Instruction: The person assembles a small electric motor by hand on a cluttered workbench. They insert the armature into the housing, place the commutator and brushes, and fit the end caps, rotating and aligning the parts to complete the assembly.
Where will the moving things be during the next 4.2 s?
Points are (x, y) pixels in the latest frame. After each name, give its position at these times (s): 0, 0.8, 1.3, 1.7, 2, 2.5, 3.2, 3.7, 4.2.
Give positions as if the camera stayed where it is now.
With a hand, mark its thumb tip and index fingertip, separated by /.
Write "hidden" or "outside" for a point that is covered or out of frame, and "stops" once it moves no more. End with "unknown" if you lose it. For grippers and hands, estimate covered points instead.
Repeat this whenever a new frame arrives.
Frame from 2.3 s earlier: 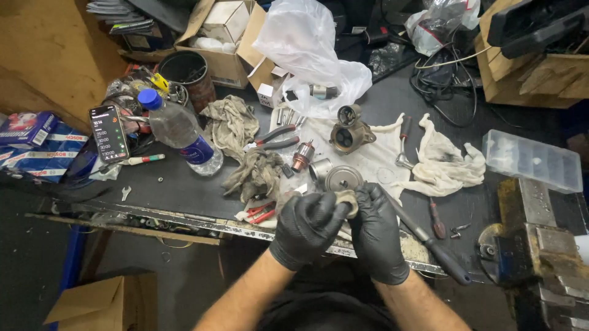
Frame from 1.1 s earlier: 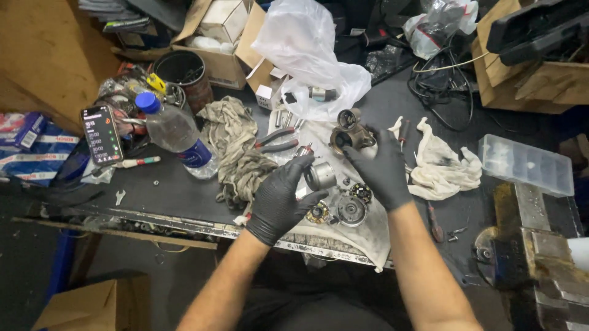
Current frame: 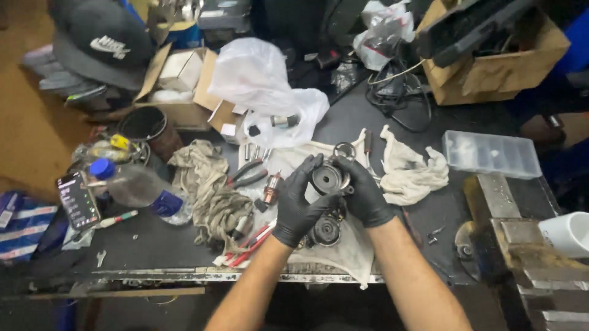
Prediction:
cast metal starter motor end housing: (335, 172) (338, 158) (341, 159) (335, 159) (336, 159) (334, 159) (342, 155) (341, 152) (339, 161)
hollow steel cylindrical motor casing: hidden hidden hidden (295, 194) (295, 195) (291, 186) (332, 160) (328, 159) (296, 163)
round metal cover plate with centre hole: (326, 178) (331, 164) (333, 165) (330, 163) (331, 163) (329, 163) (325, 166) (325, 166) (329, 169)
left hand: (341, 195)/(321, 158) (329, 165)/(324, 146) (326, 155)/(326, 148) (306, 210)/(295, 180) (300, 212)/(291, 180) (305, 204)/(281, 168) (337, 177)/(331, 134) (340, 176)/(322, 134) (276, 159)/(309, 142)
right hand: (336, 154)/(330, 158) (342, 155)/(334, 144) (340, 159)/(338, 146) (340, 149)/(340, 142) (341, 146)/(340, 141) (341, 146)/(338, 144) (323, 178)/(337, 146) (346, 146)/(334, 151) (351, 147)/(339, 151)

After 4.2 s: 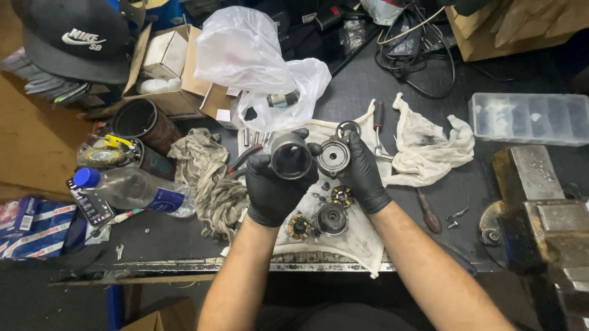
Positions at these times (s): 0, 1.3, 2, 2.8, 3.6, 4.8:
cast metal starter motor end housing: (339, 150) (342, 140) (342, 140) (343, 141) (343, 139) (328, 150)
hollow steel cylindrical motor casing: (290, 157) (331, 150) (330, 149) (330, 152) (331, 149) (307, 153)
left hand: (267, 155)/(305, 132) (341, 165)/(348, 130) (343, 171)/(337, 117) (345, 168)/(333, 118) (354, 168)/(325, 108) (309, 170)/(310, 132)
right hand: (355, 132)/(343, 136) (330, 168)/(338, 129) (331, 144)/(336, 126) (321, 152)/(334, 131) (322, 148)/(334, 125) (304, 179)/(320, 140)

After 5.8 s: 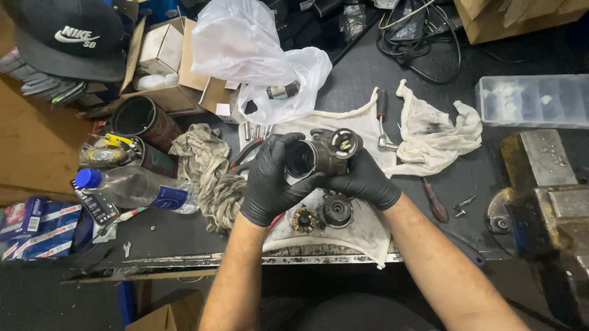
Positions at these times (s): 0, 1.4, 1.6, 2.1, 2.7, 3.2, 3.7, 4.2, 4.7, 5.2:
hollow steel cylindrical motor casing: (306, 159) (304, 163) (304, 162) (303, 161) (302, 163) (301, 159) (297, 160) (309, 162) (315, 161) (284, 152)
left hand: (324, 176)/(303, 134) (310, 178)/(297, 136) (314, 176)/(299, 135) (313, 168)/(296, 132) (315, 167)/(297, 135) (305, 157)/(287, 136) (300, 156)/(290, 138) (328, 167)/(306, 141) (334, 175)/(308, 149) (294, 148)/(283, 129)
right hand: (309, 177)/(309, 144) (308, 186)/(308, 146) (308, 183)/(308, 145) (309, 182)/(308, 149) (308, 184)/(307, 156) (316, 182)/(313, 153) (318, 177)/(312, 148) (312, 173)/(308, 154) (309, 175)/(305, 150) (320, 166)/(314, 159)

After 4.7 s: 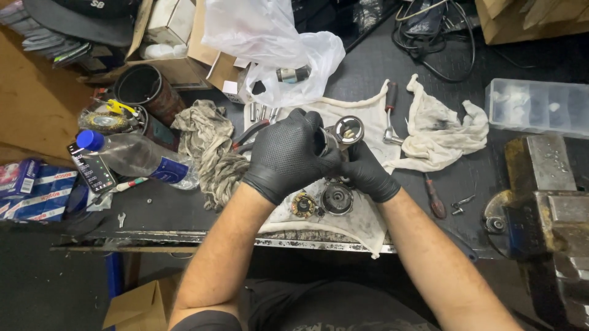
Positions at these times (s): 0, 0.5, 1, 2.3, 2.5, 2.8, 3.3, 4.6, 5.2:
cast metal starter motor end housing: (343, 140) (338, 142) (347, 142) (339, 159) (339, 159) (343, 157) (343, 158) (335, 156) (334, 157)
hollow steel cylindrical motor casing: (324, 144) (296, 131) (303, 165) hidden hidden hidden hidden hidden hidden
round metal cover plate with centre hole: (330, 143) (328, 143) (339, 143) (324, 168) (324, 169) (328, 168) (326, 169) (320, 164) (318, 165)
left hand: (342, 160)/(318, 132) (306, 127)/(296, 108) (313, 176)/(299, 159) (309, 148)/(311, 145) (310, 150)/(308, 150) (312, 149)/(306, 152) (311, 149)/(301, 150) (306, 157)/(300, 150) (299, 154)/(303, 150)
right hand: (317, 159)/(313, 134) (327, 152)/(321, 145) (339, 148)/(333, 125) (329, 187)/(317, 143) (329, 187)/(315, 144) (334, 185)/(321, 151) (327, 187)/(319, 143) (316, 180)/(315, 129) (318, 183)/(315, 131)

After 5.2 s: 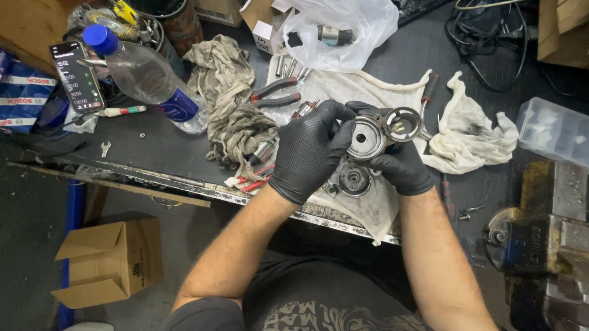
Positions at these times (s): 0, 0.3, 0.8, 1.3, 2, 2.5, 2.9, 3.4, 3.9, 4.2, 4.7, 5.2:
cast metal starter motor end housing: (378, 134) (377, 135) (376, 137) (389, 129) (385, 128) (384, 126) (386, 126) (385, 126) (373, 133) (369, 132) (370, 136) (388, 119)
hollow steel cylindrical motor casing: hidden hidden hidden (327, 139) (349, 128) (370, 122) (371, 126) (368, 126) (352, 136) (346, 134) (349, 137) (364, 115)
round metal cover plate with centre hole: (362, 138) (361, 138) (361, 141) (376, 131) (369, 132) (354, 130) (358, 132) (358, 130) hidden hidden hidden (363, 122)
left hand: (349, 121)/(352, 117) (349, 120)/(352, 118) (355, 121)/(347, 117) (330, 162)/(329, 116) (346, 155)/(348, 90) (374, 143)/(376, 81) (374, 145)/(381, 87) (373, 144)/(377, 90) (362, 145)/(354, 118) (359, 136)/(346, 116) (364, 141)/(353, 124) (379, 149)/(360, 76)
right hand: (354, 157)/(363, 101) (354, 159)/(363, 102) (347, 159)/(355, 107) (370, 144)/(381, 91) (364, 150)/(375, 94) (360, 151)/(374, 102) (359, 151)/(371, 101) (357, 148)/(372, 98) (347, 155)/(358, 109) (351, 152)/(360, 109) (350, 158)/(357, 112) (369, 127)/(374, 96)

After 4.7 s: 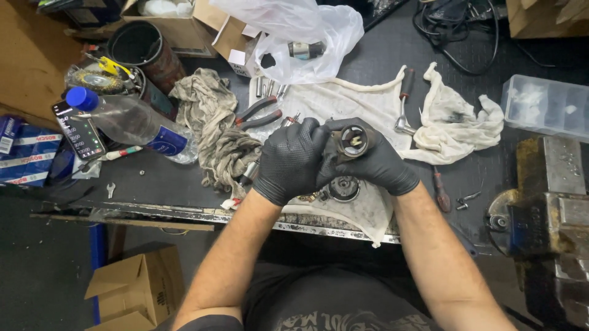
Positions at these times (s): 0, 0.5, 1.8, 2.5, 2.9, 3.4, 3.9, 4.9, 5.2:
cast metal starter motor end housing: (344, 144) (360, 126) (333, 133) (332, 130) (332, 127) (333, 131) (335, 134) stops
hollow steel cylindrical motor casing: (322, 150) (331, 127) (330, 121) (334, 114) (333, 113) (334, 116) (334, 122) stops
round metal cover plate with centre hole: hidden (336, 132) (328, 124) (332, 120) (331, 119) (333, 122) (334, 125) stops
copper-wound armature: (283, 129) (283, 129) (283, 129) (283, 129) (283, 129) (282, 130) (316, 101) (300, 112) (326, 101)
left hand: (337, 152)/(324, 137) (351, 157)/(321, 91) (336, 144)/(318, 107) (331, 145)/(314, 104) (281, 150)/(270, 135) (285, 138)/(271, 136) (321, 107)/(305, 89) (323, 106)/(309, 92) (325, 103)/(319, 96)
right hand: (329, 168)/(328, 124) (341, 137)/(344, 105) (310, 144)/(332, 88) (322, 129)/(337, 86) (320, 130)/(336, 85) (320, 136)/(339, 87) (315, 139)/(333, 92) (317, 142)/(333, 94) (318, 144)/(331, 98)

